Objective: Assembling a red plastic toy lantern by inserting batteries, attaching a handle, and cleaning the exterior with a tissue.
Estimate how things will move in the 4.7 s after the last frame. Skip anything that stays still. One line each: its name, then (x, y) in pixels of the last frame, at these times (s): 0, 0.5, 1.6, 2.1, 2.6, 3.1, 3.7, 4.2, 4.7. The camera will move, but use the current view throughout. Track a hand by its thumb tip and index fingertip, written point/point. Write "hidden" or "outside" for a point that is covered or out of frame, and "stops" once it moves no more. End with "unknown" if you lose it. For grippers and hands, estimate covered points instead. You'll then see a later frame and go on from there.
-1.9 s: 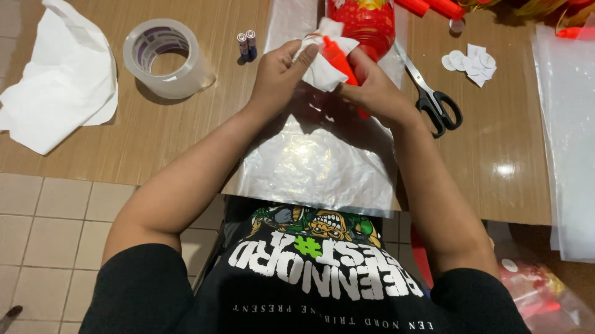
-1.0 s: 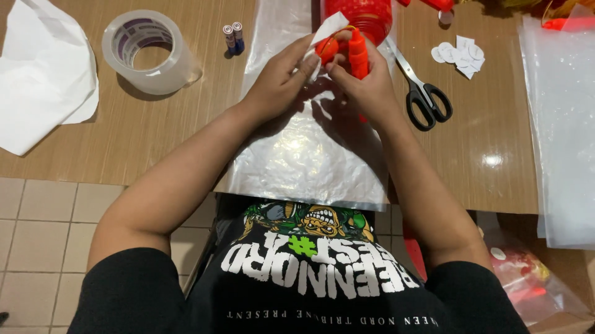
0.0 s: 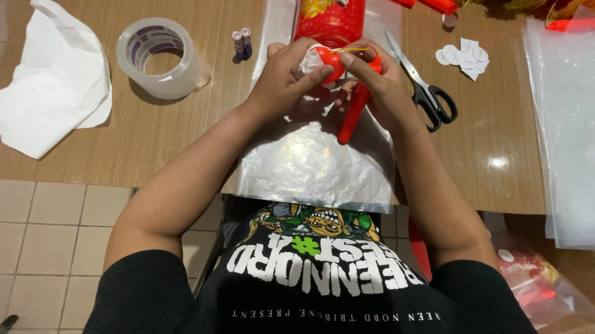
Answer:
crumpled white tissue: (311, 60) (312, 35) (345, 48) (334, 50) (318, 47) (321, 43) (326, 59) (325, 58) hidden
red plastic lantern handle: (358, 104) (359, 116) (368, 134) (364, 135) (364, 133) (372, 139) (369, 149) (360, 142) (357, 143)
left hand: (329, 69)/(328, 56) (308, 46)/(320, 42) (336, 80)/(346, 56) (329, 70)/(333, 34) (325, 62)/(327, 40) (310, 53)/(321, 30) (321, 55)/(329, 52) (332, 76)/(327, 58) (344, 99)/(340, 83)
right hand: (342, 56)/(342, 58) (332, 67)/(335, 60) (361, 48)/(335, 66) (347, 48)/(328, 59) (332, 61)/(347, 58) (330, 68)/(338, 51) (328, 79)/(334, 63) (339, 58)/(335, 61) (348, 54)/(343, 65)

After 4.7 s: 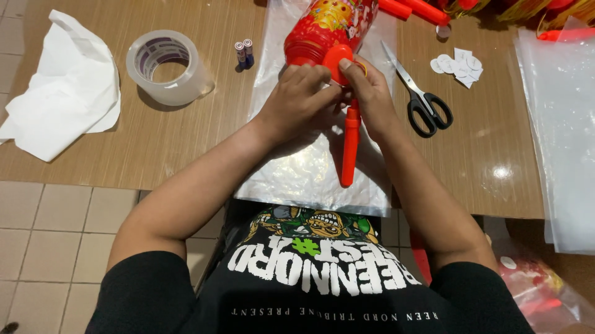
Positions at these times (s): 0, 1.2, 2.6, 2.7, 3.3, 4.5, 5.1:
crumpled white tissue: hidden (322, 70) (338, 93) (336, 81) (345, 74) (301, 80) (290, 65)
red plastic toy lantern: (330, 26) (330, 26) (347, 41) (351, 37) (322, 33) (331, 38) (340, 52)
red plastic lantern handle: (351, 143) (373, 194) stops
left hand: (342, 105)/(337, 90) (324, 76)/(321, 69) (336, 100)/(337, 92) (336, 94)/(337, 85) (340, 97)/(341, 81) (299, 42)/(310, 48) (315, 65)/(310, 35)
right hand: (344, 62)/(340, 73) (364, 52)/(367, 46) (343, 52)/(380, 35) (354, 44)/(378, 32) (362, 45)/(335, 38) (363, 57)/(361, 36) (353, 66)/(351, 35)

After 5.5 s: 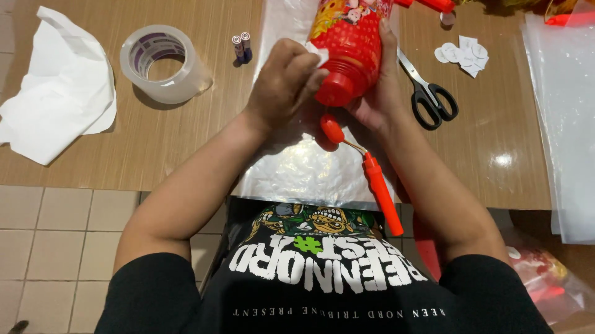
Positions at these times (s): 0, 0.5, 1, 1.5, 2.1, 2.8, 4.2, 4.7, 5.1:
crumpled white tissue: (317, 54) (344, 72) (343, 85) (348, 78) (353, 85) (339, 53) (348, 74) (342, 74) (338, 74)
red plastic toy lantern: (350, 39) (369, 33) (382, 31) (368, 29) (392, 27) (365, 37) (354, 30) (367, 31) (381, 30)
left hand: (317, 70)/(312, 57) (337, 114)/(346, 70) (330, 93)/(341, 84) (336, 102)/(348, 77) (332, 108)/(351, 91) (327, 74)/(337, 51) (331, 100)/(344, 78) (347, 103)/(355, 101) (341, 114)/(347, 89)
right hand: (384, 24)/(337, 24) (409, 18)/(358, 19) (431, 15)/(375, 14) (409, 21)/(369, 8) (441, 15)/outside (405, 20)/(356, 13) (379, 30)/(351, 17) (398, 26)/(370, 13) (415, 20)/(377, 6)

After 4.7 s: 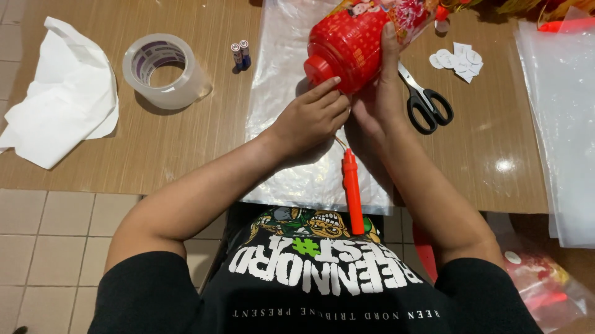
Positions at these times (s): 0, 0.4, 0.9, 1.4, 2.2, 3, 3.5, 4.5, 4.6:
crumpled white tissue: (337, 80) (332, 80) (302, 58) (323, 98) (329, 68) (346, 75) (320, 14) outside outside
red plastic toy lantern: (361, 39) (380, 39) (366, 46) (361, 39) (319, 73) (314, 52) (327, 64) (329, 46) (330, 42)
left hand: (343, 108)/(351, 107) (336, 119)/(342, 95) (302, 52)/(310, 47) (320, 76)/(321, 73) (323, 82)/(338, 64) (331, 90)/(345, 70) (316, 22)/(323, 12) outside outside
right hand: (389, 34)/(364, 22) (405, 28)/(370, 15) (397, 35)/(362, 18) (402, 35)/(365, 14) (342, 62)/(328, 60) (331, 106)/(347, 38) (325, 116)/(349, 47) (332, 105)/(368, 45) (335, 103)/(370, 42)

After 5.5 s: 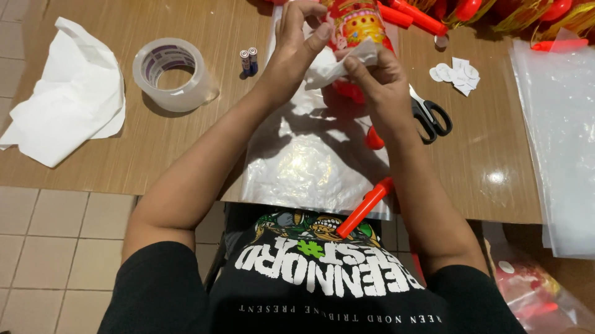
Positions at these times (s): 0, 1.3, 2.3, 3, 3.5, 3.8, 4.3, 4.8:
crumpled white tissue: (335, 65) (337, 71) (325, 39) (339, 62) (341, 49) (344, 56) (339, 56) (341, 64)
left hand: (324, 30)/(325, 18) (312, 25)/(300, 30) (321, 39)/(310, 16) (286, 10)/(291, 1) (288, 16)/outside (302, 28)/(313, 30) (299, 36)/(300, 17) (263, 59)/(283, 8)
right hand: (348, 61)/(345, 56) (385, 66)/(389, 54) (346, 62)/(349, 31) (378, 40)/(368, 29) (410, 22)/(410, 42) (404, 21)/(382, 6) (376, 49)/(378, 26) (398, 54)/(412, 61)

